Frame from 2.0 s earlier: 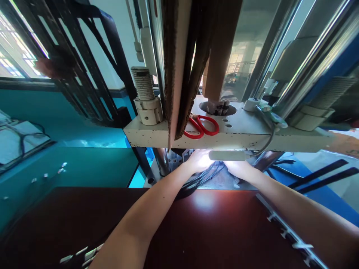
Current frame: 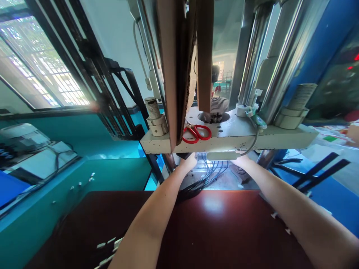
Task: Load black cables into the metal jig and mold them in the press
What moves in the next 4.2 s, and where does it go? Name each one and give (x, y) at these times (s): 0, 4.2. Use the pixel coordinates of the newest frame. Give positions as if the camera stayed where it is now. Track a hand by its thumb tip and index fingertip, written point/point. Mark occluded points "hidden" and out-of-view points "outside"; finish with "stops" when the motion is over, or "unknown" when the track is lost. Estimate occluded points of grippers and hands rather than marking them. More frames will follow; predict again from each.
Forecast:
long metal jig bar: (278, 213) (327, 260)
white plastic runner: (282, 224) (309, 244)
left hand: (194, 157)/(198, 151) outside
right hand: (228, 153)/(224, 152) (321, 260)/(312, 245)

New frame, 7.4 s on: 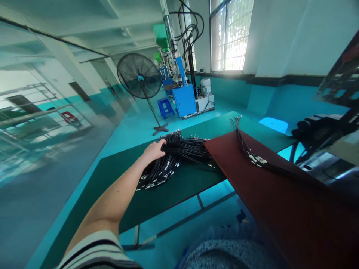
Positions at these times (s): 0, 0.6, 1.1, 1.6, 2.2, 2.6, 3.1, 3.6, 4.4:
black cable bundle with white labels: (167, 149) (148, 102) (318, 230) (327, 243) (282, 206) (309, 214) (324, 225) (330, 230) (337, 234)
left hand: (162, 153)/(165, 144) (153, 105)/(150, 107) (298, 216)/(299, 225) unknown

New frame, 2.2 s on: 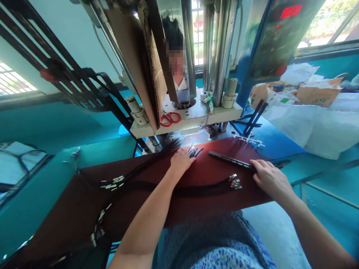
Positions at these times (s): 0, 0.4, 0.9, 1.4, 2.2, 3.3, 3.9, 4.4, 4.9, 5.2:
long metal jig bar: (233, 161) (240, 161) (228, 152) (238, 168) (232, 170) (228, 169) (226, 169) (224, 170) stops
left hand: (193, 158)/(185, 151) (208, 162)/(209, 163) (234, 189)/(230, 194) (230, 187)/(228, 188) (224, 177)/(223, 182) (225, 180)/(222, 180) (222, 177)/(219, 181) (222, 180)/(220, 183) (227, 179)/(224, 182) (228, 179)/(225, 182)
right hand: (256, 170)/(251, 162) (254, 175)/(252, 178) (229, 179)/(217, 163) (239, 179)/(234, 186) (236, 177)/(227, 181) (233, 177)/(227, 168) (232, 178)/(225, 169) (231, 178)/(223, 170) stops

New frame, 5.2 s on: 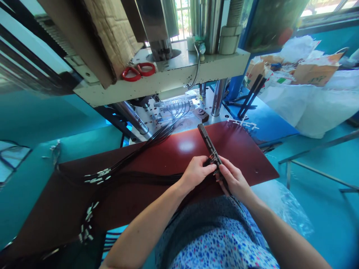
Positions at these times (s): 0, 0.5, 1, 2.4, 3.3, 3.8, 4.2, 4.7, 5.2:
long metal jig bar: (214, 156) (219, 153) (216, 155) (214, 156) (212, 158) (213, 158) (210, 158) (212, 159) (208, 162)
left hand: (219, 165)/(216, 168) (211, 157)/(208, 161) (213, 163)/(211, 166) (207, 151)/(203, 160) (200, 147)/(200, 156) (204, 153)/(201, 159) (202, 152)/(198, 159) (196, 148)/(193, 157) (195, 148)/(199, 155)
right hand: (220, 164)/(214, 155) (224, 163)/(218, 155) (222, 164)/(216, 155) (220, 166)/(214, 157) (217, 167)/(211, 158) (219, 167)/(213, 158) (215, 168)/(210, 158) (216, 167)/(210, 159) (209, 168)/(205, 160)

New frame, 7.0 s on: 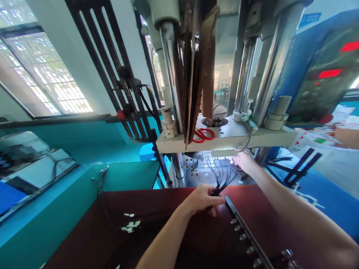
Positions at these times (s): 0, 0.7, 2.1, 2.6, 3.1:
black cable bundle with white labels: (154, 222) outside (132, 178) (141, 207) (141, 207)
black cable bundle with white labels: (151, 250) (151, 250) (151, 250) (151, 250) (152, 259)
long metal jig bar: hidden (256, 173) (263, 207) stops
left hand: (224, 199)/(222, 200) outside (89, 139)/(98, 139) unknown

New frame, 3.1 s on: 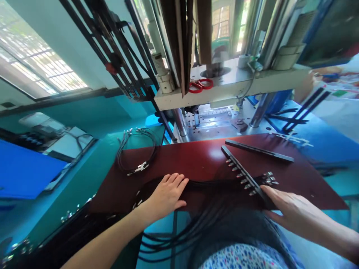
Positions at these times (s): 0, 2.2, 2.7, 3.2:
black cable bundle with white labels: (168, 185) (201, 153) stops
left hand: (183, 199)/(188, 179) (230, 138)/(231, 142) (201, 121)/(202, 121) (223, 121)/(225, 114)

